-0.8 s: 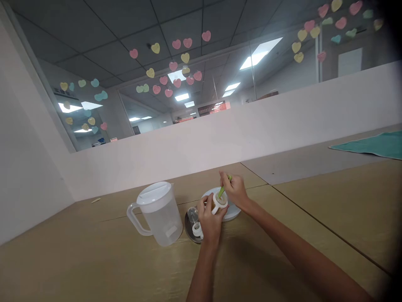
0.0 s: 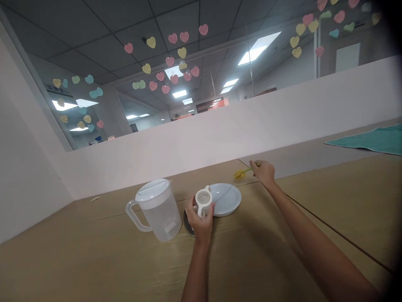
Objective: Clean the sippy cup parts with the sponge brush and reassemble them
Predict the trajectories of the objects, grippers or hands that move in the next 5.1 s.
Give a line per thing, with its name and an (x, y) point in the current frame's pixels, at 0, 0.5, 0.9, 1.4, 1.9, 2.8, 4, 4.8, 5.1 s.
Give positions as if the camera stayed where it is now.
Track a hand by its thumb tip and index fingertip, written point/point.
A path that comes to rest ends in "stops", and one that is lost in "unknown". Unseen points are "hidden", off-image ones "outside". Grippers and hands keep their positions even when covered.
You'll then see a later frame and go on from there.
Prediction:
yellow sponge brush with green handle: (246, 171) (251, 208) (249, 211) stops
clear sippy cup with white handles: (203, 203) (239, 220) (239, 222) stops
thin wire straw brush: (222, 195) (222, 195) (222, 195) (214, 200) (213, 204) (220, 167) (209, 195) hidden hidden
clear silicone spout: hidden hidden hidden hidden hidden (204, 189) (212, 201) stops
left hand: (211, 203)/(191, 195) (246, 227)/(232, 205) (242, 229)/(231, 206) (196, 220)/(199, 216) (195, 219)/(200, 214) (203, 195)/(203, 192) (215, 200)/(217, 198) stops
right hand: (252, 161)/(251, 168) (241, 199)/(245, 196) (244, 202)/(249, 202) (227, 191)/(224, 194) (224, 194)/(219, 196) (227, 174)/(221, 163) (217, 195)/(215, 198) (207, 191)/(212, 200) (205, 190)/(210, 197)

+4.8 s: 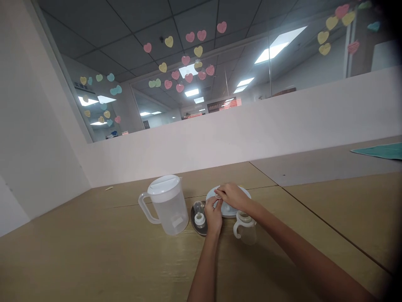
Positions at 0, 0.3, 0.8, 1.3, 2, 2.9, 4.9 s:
clear silicone spout: (219, 200) (220, 201) (224, 201) (228, 203) (225, 200) stops
left hand: (220, 198)/(223, 197) (223, 199)/(225, 199) (225, 202)/(227, 201) (227, 205)/(229, 205) (224, 203)/(225, 201) (223, 204)/(225, 205) (224, 204)/(226, 206)
right hand: (215, 190)/(220, 199) (214, 189)/(218, 196) (219, 181)/(224, 190) (228, 171)/(228, 181) (245, 186)/(240, 184) unknown

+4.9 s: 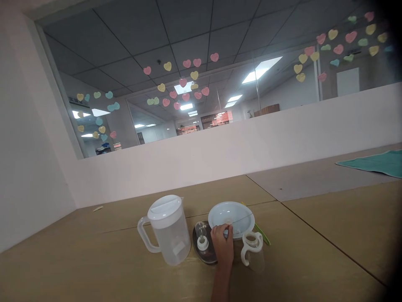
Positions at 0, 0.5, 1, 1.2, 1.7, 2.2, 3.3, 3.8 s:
clear silicone spout: (229, 222) (229, 224) (231, 220) (233, 222) (227, 216) (231, 226) (234, 216) (233, 213)
white screw collar ring: (203, 243) (203, 243) (203, 243) (203, 243) (203, 243) hidden hidden (214, 226)
left hand: (230, 226)/(232, 228) (230, 227)/(232, 229) (232, 227)/(232, 226) (233, 226)/(233, 226) (227, 231)/(229, 227) (212, 232)/(214, 226) (204, 234)/(198, 222) (208, 227)/(203, 218)

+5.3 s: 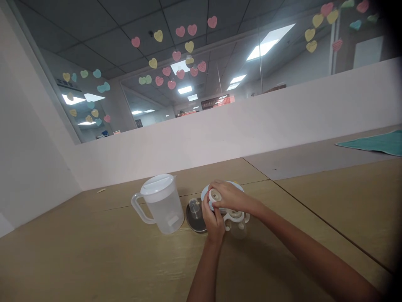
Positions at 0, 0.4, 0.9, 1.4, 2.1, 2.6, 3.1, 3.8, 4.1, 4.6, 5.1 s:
clear silicone spout: (215, 195) (215, 199) (217, 202) (217, 202) (222, 195) (229, 203) hidden hidden hidden hidden (226, 205)
white screw collar ring: (214, 198) (215, 200) (217, 203) (220, 203) (225, 198) (230, 207) (231, 212) (230, 210) (232, 211) (229, 209) (231, 212)
left hand: (215, 204)/(209, 193) (213, 205)/(215, 200) (213, 207)/(216, 205) (212, 204)/(215, 206) (243, 217)/(229, 203) (237, 215)/(216, 190) (243, 220)/(219, 193) (240, 216)/(218, 192) (240, 217)/(221, 194) (241, 217)/(224, 197) (241, 217)/(226, 198)
right hand: (215, 204)/(211, 195) (215, 203)/(211, 202) (218, 208)/(213, 204) (221, 208)/(216, 206) (226, 201)/(219, 192) (238, 209)/(227, 204) (219, 202)/(231, 203) (223, 200)/(221, 194) (224, 207)/(224, 195) (222, 208)/(222, 196) (227, 212)/(227, 206)

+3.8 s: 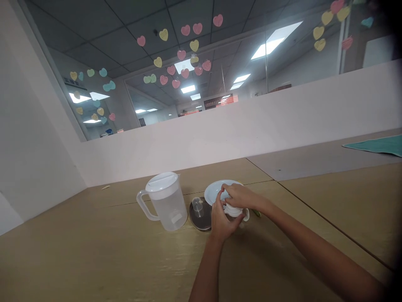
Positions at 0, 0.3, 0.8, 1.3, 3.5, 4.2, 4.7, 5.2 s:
clear sippy cup with white handles: (236, 219) (238, 220) (238, 219) (238, 218) (234, 211) (236, 216) stops
clear silicone spout: hidden hidden hidden (230, 204) (230, 199) (232, 198) (231, 187) (231, 177)
white screw collar ring: (234, 209) (235, 210) (233, 208) (234, 211) (231, 206) (233, 203) (232, 193) (230, 182)
left hand: (243, 215)/(221, 191) (244, 216)/(225, 193) (245, 216)/(227, 196) (245, 217)/(230, 197) (233, 209)/(226, 198) (245, 215)/(228, 194) (234, 206)/(229, 197) (222, 194)/(225, 192)
right hand: (227, 198)/(224, 193) (228, 206)/(227, 194) (226, 207)/(226, 195) (231, 211)/(231, 204) (234, 196)/(226, 198) (228, 193)/(237, 195) (226, 181)/(238, 187) (231, 168)/(242, 179)

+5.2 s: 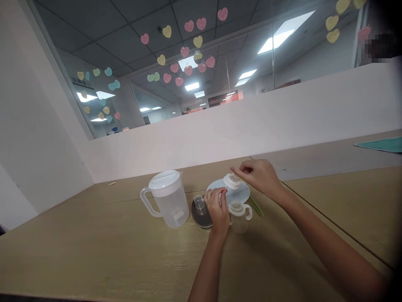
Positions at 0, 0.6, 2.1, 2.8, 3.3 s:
clear silicone spout: (233, 176) (246, 166) (237, 177) (220, 191) (223, 190)
white screw collar ring: (232, 181) (245, 171) (237, 182) (220, 195) (223, 194)
clear dome cap: (200, 205) (200, 205) (218, 203) stops
left hand: (224, 193)/(227, 191) (221, 193)/(222, 191) (222, 200)/(221, 201) (224, 197)/(217, 187) (226, 198)/(221, 188)
right hand: (233, 167)/(245, 178) (247, 156)/(255, 167) (235, 168)/(245, 178) (219, 191)/(222, 192) (223, 184)/(226, 189)

